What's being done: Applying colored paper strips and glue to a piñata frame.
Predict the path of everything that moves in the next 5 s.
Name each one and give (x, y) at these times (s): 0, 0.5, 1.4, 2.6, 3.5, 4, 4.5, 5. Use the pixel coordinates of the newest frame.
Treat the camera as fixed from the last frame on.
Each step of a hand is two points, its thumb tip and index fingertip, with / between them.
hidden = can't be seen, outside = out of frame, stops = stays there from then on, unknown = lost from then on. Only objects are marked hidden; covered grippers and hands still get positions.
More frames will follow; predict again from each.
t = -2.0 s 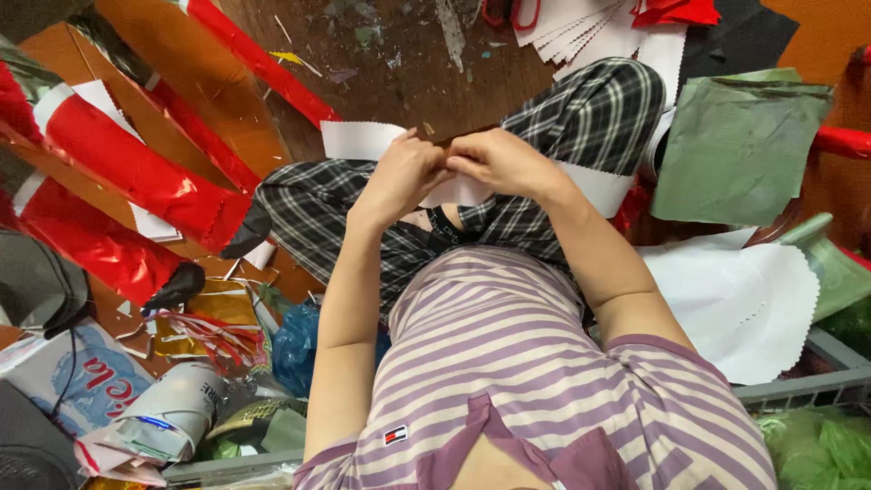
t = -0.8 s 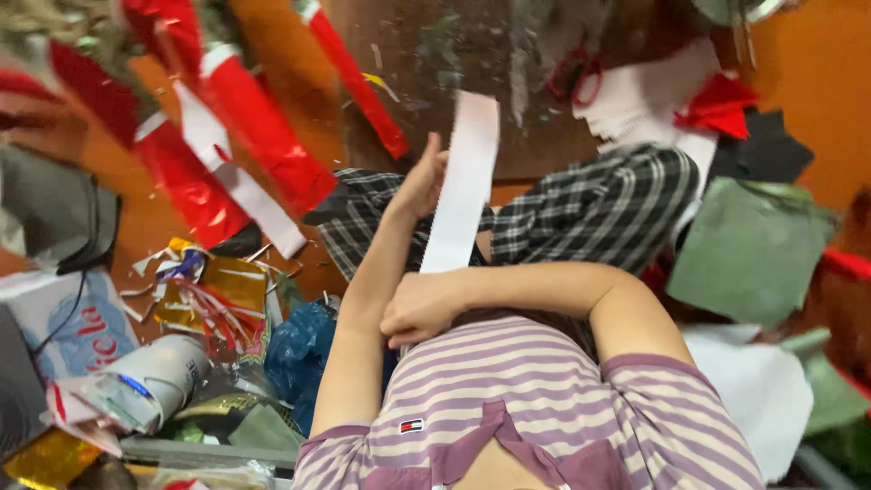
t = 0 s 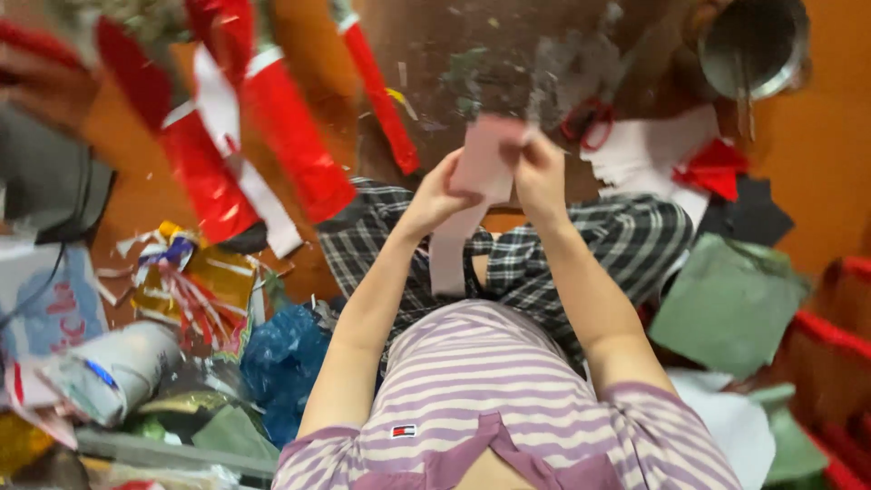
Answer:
glue brush: (744, 95) (744, 95) (744, 95) (740, 56) (492, 131) (474, 156) (487, 214) (474, 106)
short white-backed red paper strip: (497, 206) (499, 211) (543, 169) (492, 144) (473, 143) (470, 146) (474, 136) (470, 134)
long white-backed red paper strip: (474, 191) (518, 109) (517, 96) stops
long white-backed red paper strip: hidden (532, 184) hidden (546, 148) stops
left hand: (486, 206)/(478, 151) (506, 181)/(496, 157) (542, 181)/(558, 135) (469, 174)/(467, 174) (458, 176)/(455, 174) (465, 183)/(461, 182) (462, 172)/(459, 176) (469, 186)/(469, 178)
right hand: (498, 141)/(499, 149) (625, 93)/(630, 78) (567, 156)/(566, 154) (689, 112)/(685, 106) (519, 171)/(508, 144) (509, 202)/(495, 178) (519, 250)/(510, 238) (496, 147)/(483, 128)

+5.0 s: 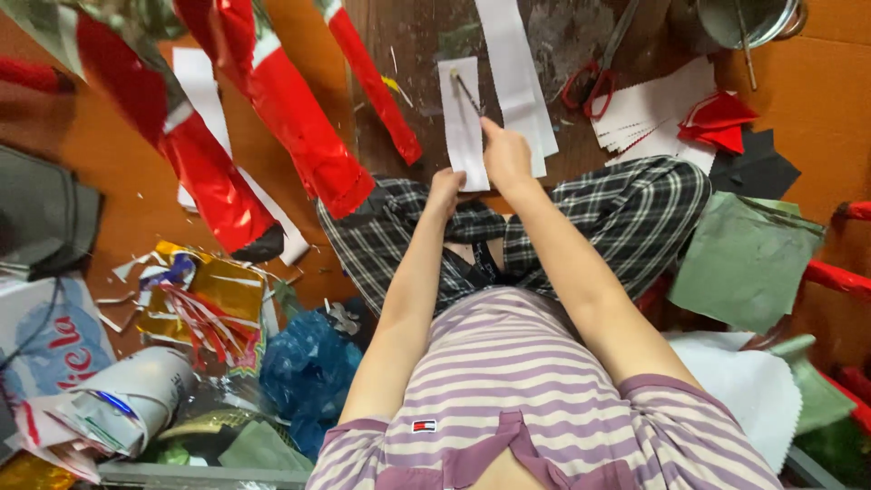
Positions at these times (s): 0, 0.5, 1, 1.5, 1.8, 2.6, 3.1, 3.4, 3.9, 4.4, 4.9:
bamboo piñata frame with red legs: (204, 48) (204, 48) (204, 48) (204, 48) (204, 48) (204, 48) (204, 48) (204, 48) (112, 23) (109, 19) (101, 14)
glue brush: (468, 95) (472, 99) (716, 29) (714, 58) stops
short white-backed red paper strip: (463, 122) (468, 128) (470, 126) (473, 132) (476, 121) (470, 120) (417, 132) (282, 68) (170, 89) (172, 83) (169, 70)
left hand: (465, 178)/(465, 169) (472, 176)/(462, 167) (468, 173)/(458, 163) (474, 171)/(451, 160) (476, 169)/(461, 160) (460, 156)/(471, 178) (376, 106)/(381, 102) (224, 113)/(237, 81) (195, 100)/(235, 79) (175, 99)/(211, 79) (178, 88)/(205, 49)
right hand: (494, 140)/(480, 120) (497, 143)/(484, 123) (703, 87)/(717, 57) (578, 136)/(577, 126) (494, 188)/(493, 185) (504, 168)/(502, 166) (458, 158)/(442, 172) (256, 41)/(259, 58) (149, 78)/(152, 92) (162, 50)/(130, 31) (170, 54)/(168, 36)

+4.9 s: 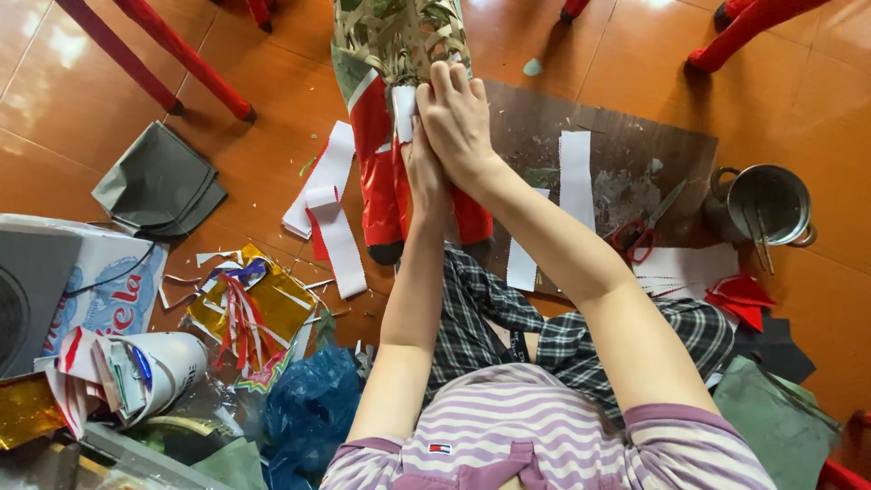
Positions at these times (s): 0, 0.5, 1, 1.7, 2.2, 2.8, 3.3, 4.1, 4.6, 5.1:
bamboo piñata frame with red legs: (399, 68) (393, 76) (399, 74) (406, 80) (374, 86) (384, 68) stops
glue brush: (753, 238) (753, 238) (753, 238) (753, 238) (753, 238) (753, 238) (753, 238) (754, 197) (734, 195) (576, 172)
short white-backed red paper strip: (404, 112) (441, 89) (443, 84) (448, 82) hidden hidden hidden hidden hidden hidden
long white-backed red paper strip: (576, 184) (576, 184) (576, 184) (576, 184) (574, 195) (564, 202) (536, 203) (530, 202) stops
left hand: (417, 120)/(435, 107) (472, 111)/(431, 71) (477, 126)/(459, 72) (498, 216)/(447, 170) (454, 259)/(441, 217) (548, 233)/(539, 247) (518, 251)/(522, 253) stops
right hand: (422, 101)/(428, 91) (467, 105)/(458, 90) (464, 106)/(467, 109) (473, 118)/(474, 88) (541, 252)/(553, 235) (554, 251)/(554, 237) (729, 229)/(732, 230) (735, 229)/(739, 230) (723, 219)/(698, 216) (597, 210)/(594, 189)

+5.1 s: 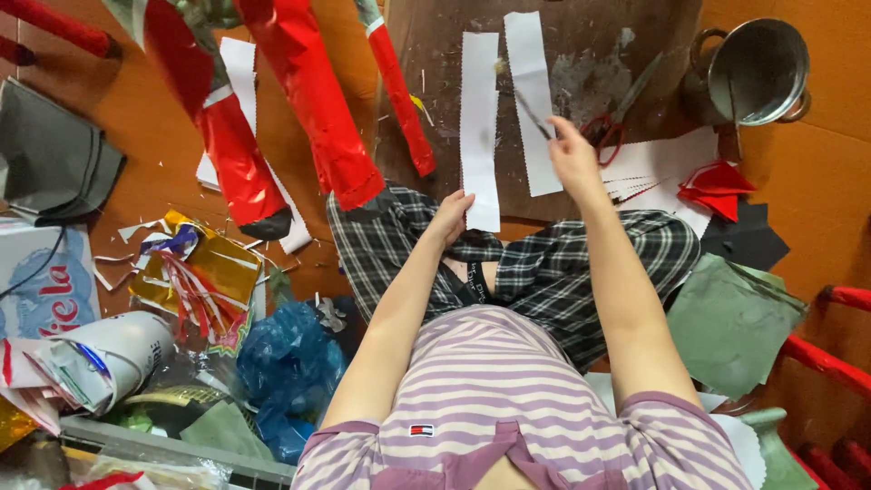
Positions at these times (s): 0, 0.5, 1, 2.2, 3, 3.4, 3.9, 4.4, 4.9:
bamboo piñata frame with red legs: (245, 27) (245, 27) (245, 27) (245, 27) (245, 27) (245, 27) (245, 27) outside outside
glue brush: (524, 99) (486, 89) (504, 226) (491, 90) (709, 174) stops
long white-backed red paper strip: (479, 131) (476, 135) (483, 143) (478, 157) (490, 172) (477, 142) (365, 30) (289, 11) (311, 5)
left hand: (477, 190)/(476, 185) (473, 208)/(475, 202) (475, 186)/(477, 190) (473, 224)/(481, 227) (500, 201)/(498, 178) (497, 161)/(471, 126) (308, 61)/(315, 47) (278, 42)/(278, 23) (297, 12)/(341, 39)
right hand: (550, 144)/(547, 118) (515, 135)/(506, 115) (536, 275)/(524, 259) (501, 138)/(489, 122) (719, 158)/(710, 138) (499, 167)/(503, 163) outside outside outside

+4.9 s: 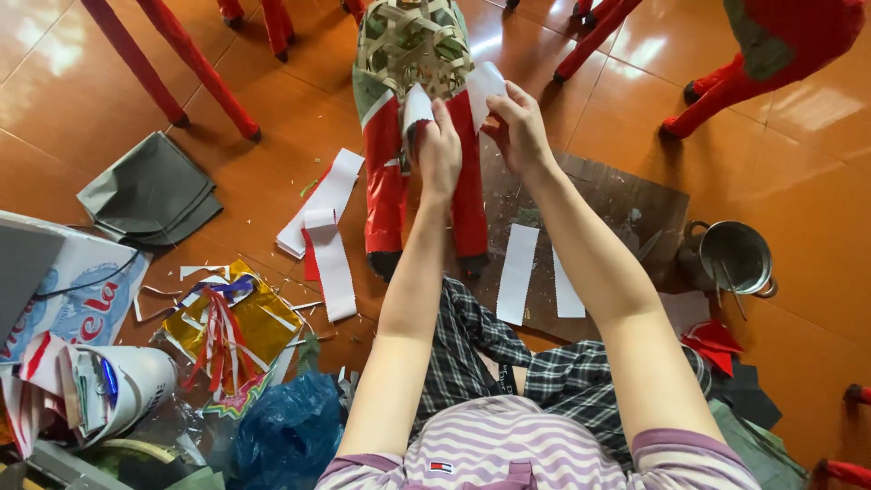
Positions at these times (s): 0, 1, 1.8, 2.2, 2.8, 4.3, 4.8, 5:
bamboo piñata frame with red legs: (415, 75) (468, 88) (476, 86) (480, 91) (485, 87) (492, 80) (492, 92) (513, 87)
long white-backed red paper strip: (479, 93) (549, 109) (479, 112) (477, 116) (499, 115) (522, 106) (533, 115) (535, 117)
left hand: (437, 103)/(450, 130) (474, 120)/(472, 120) (472, 139)/(473, 137) (461, 127)/(490, 128) (500, 115)/(484, 88) (543, 157)/(547, 112) (545, 165)/(533, 105) (546, 227)/(495, 179)
right hand: (491, 99)/(483, 85) (564, 120)/(569, 121) (511, 120)/(493, 112) (480, 116)/(484, 105) (558, 105)/(545, 95) (531, 105)/(533, 107) (569, 61)/(562, 62) (544, 78)/(588, 41)

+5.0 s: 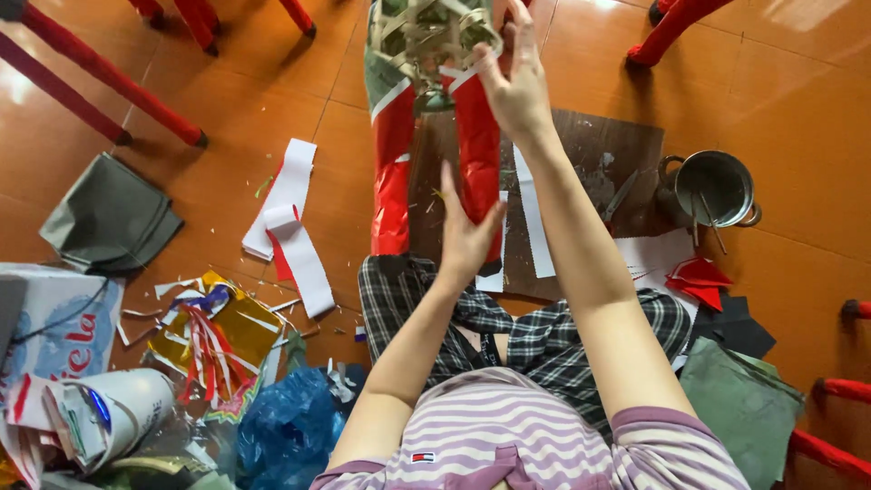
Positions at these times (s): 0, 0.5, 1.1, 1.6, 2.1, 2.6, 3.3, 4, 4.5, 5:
bamboo piñata frame with red legs: (435, 68) (439, 87) (464, 93) (444, 99) (435, 60) stops
glue brush: (694, 220) (694, 220) (694, 220) (694, 220) (694, 220) (694, 220) (694, 220) (667, 173) (632, 171) (518, 180)
long white-backed red paper strip: (470, 93) (481, 80) (500, 81) (481, 65) (462, 49) (462, 49) (462, 49) (462, 49) (462, 49) hidden
long white-backed red paper strip: (532, 218) (532, 218) (532, 218) (532, 218) (534, 183) (532, 183) (512, 199) (512, 202) (510, 201) (498, 210)
left hand: (505, 205)/(445, 164) (507, 249)/(475, 201) (411, 239)/(394, 180) (368, 240)/(377, 191) (310, 250)/(370, 234) (517, 254)/(523, 258) (489, 257)/(491, 260) (502, 255)/(497, 249) (504, 255)/(499, 246) (492, 261)/(486, 252)
right hand: (473, 47)/outside (477, 116)/(532, 51) (490, 243)/(499, 190) (508, 210)/(499, 171) (524, 265)/(543, 239) (532, 263)/(542, 249) (636, 196)/(648, 191) (644, 205)/(640, 205) (639, 199)/(629, 205) (541, 206)/(535, 200)

